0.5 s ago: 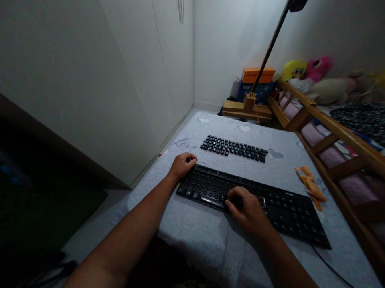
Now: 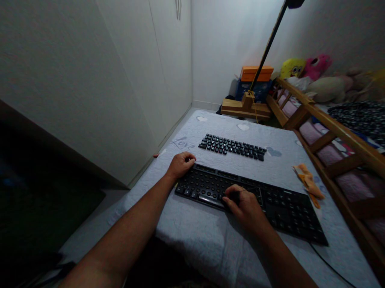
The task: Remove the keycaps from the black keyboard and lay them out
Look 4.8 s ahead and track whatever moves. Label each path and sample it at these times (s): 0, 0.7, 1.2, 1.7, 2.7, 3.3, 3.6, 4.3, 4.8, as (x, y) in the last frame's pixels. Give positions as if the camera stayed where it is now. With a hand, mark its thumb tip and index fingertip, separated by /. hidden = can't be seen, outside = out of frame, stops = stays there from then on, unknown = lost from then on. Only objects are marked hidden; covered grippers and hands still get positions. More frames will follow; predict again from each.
wire keycap puller: (251, 192) (248, 188) (242, 182) (237, 178) (236, 178) (240, 181) (237, 179) (238, 184) (237, 186)

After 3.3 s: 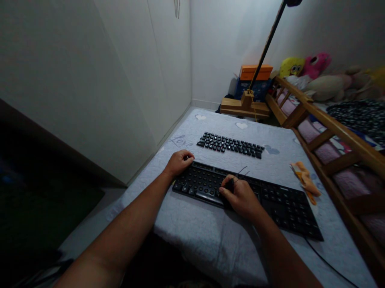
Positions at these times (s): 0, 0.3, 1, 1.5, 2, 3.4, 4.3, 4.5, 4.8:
wire keycap puller: (236, 178) (234, 176) (235, 181) (234, 182) (234, 177) (246, 176) (249, 182) stops
left hand: (193, 158)/(194, 159) (193, 159)/(194, 160) (193, 159)/(194, 159) (193, 159)/(194, 160) (193, 159)/(194, 159) (217, 187)/(220, 177) (220, 181)/(221, 177) (220, 182)/(222, 176) (221, 185)/(223, 178)
right hand: (221, 188)/(222, 189) (221, 187)/(221, 188) (220, 190)/(221, 190) (219, 192)/(219, 191) (220, 188)/(221, 189) (225, 179)/(225, 181) stops

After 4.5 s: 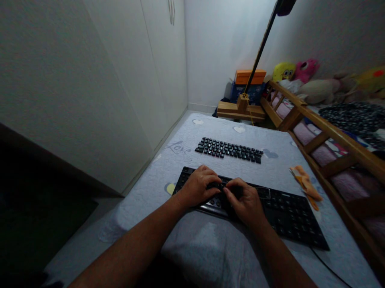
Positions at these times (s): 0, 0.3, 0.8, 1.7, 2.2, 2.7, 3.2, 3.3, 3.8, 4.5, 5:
wire keycap puller: (251, 190) (253, 190) (257, 193) (265, 188) (237, 187) (234, 171) (236, 150) (235, 150) (237, 150) hidden hidden
black keycap: hidden hidden hidden (233, 191) (223, 186) (225, 178) (227, 158) stops
left hand: (221, 191)/(223, 185) (222, 194)/(224, 187) (220, 193)/(221, 188) (223, 192)/(222, 185) (225, 192)/(224, 184) (222, 189)/(220, 175) (187, 154)/(188, 152) (186, 154)/(187, 153) (187, 155)/(188, 156) stops
right hand: (226, 189)/(226, 190) (224, 189)/(225, 190) (225, 191)/(225, 191) (236, 191)/(234, 192) (226, 188)/(225, 185) (225, 180)/(224, 177) (230, 158)/(228, 157) stops

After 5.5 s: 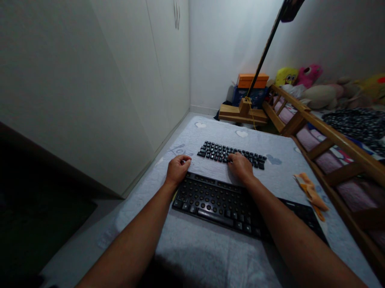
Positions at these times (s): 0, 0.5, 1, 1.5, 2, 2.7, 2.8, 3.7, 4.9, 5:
wire keycap puller: hidden hidden (253, 151) (277, 199) (271, 225) (274, 234) (275, 233) (265, 213) (258, 206) (258, 206)
left hand: (190, 161)/(191, 161) (190, 161)/(191, 160) (190, 161)/(191, 161) (194, 165)/(195, 166) stops
right hand: (231, 162)/(228, 161) (230, 163)/(229, 161) (245, 156)/(241, 161) (251, 199)/(244, 202) (235, 217)/(235, 218) (238, 218)/(238, 224) (239, 217)/(240, 224) (234, 216)/(234, 215) (233, 213)/(232, 212) (234, 212)/(233, 212)

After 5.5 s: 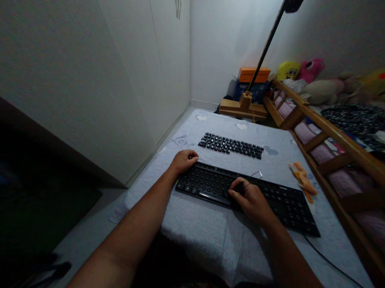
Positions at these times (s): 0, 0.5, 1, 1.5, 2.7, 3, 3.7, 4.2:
wire keycap puller: (248, 179) (243, 176) (243, 177) (248, 180) (254, 178) (254, 179) (259, 181) (259, 183)
left hand: (198, 158)/(198, 159) (197, 158)/(198, 159) (198, 158)/(198, 159) (198, 158)/(198, 159) (222, 187)/(225, 181) (223, 186)/(225, 182) (225, 185)/(225, 181) (225, 183)/(225, 179)
right hand: (231, 190)/(231, 191) (229, 188)/(231, 187) (230, 188)/(231, 188) (231, 191)/(231, 191) (230, 182)/(230, 182) (230, 182)/(229, 182) (232, 182)/(232, 183) (235, 180)/(232, 181)

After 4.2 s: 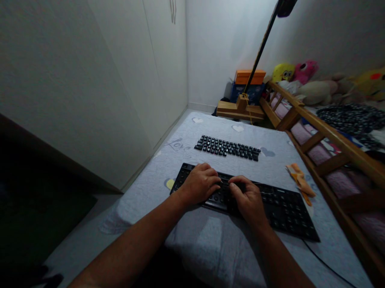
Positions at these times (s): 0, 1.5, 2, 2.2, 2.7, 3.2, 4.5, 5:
wire keycap puller: (255, 187) hidden hidden hidden hidden hidden (270, 198) (270, 209)
black keycap: (229, 185) (231, 155) stops
left hand: (221, 188)/(221, 183) (188, 154)/(189, 153) (188, 155)/(189, 155) (188, 155)/(190, 156) (188, 155)/(190, 156) (188, 155)/(190, 156) (192, 160)/(193, 161) (192, 160)/(193, 161)
right hand: (231, 184)/(228, 185) (233, 156)/(232, 154) (231, 157)/(230, 155) (231, 157)/(230, 155) (231, 157)/(230, 154) (231, 157)/(230, 155) (235, 198)/(237, 201) (232, 202)/(234, 208)

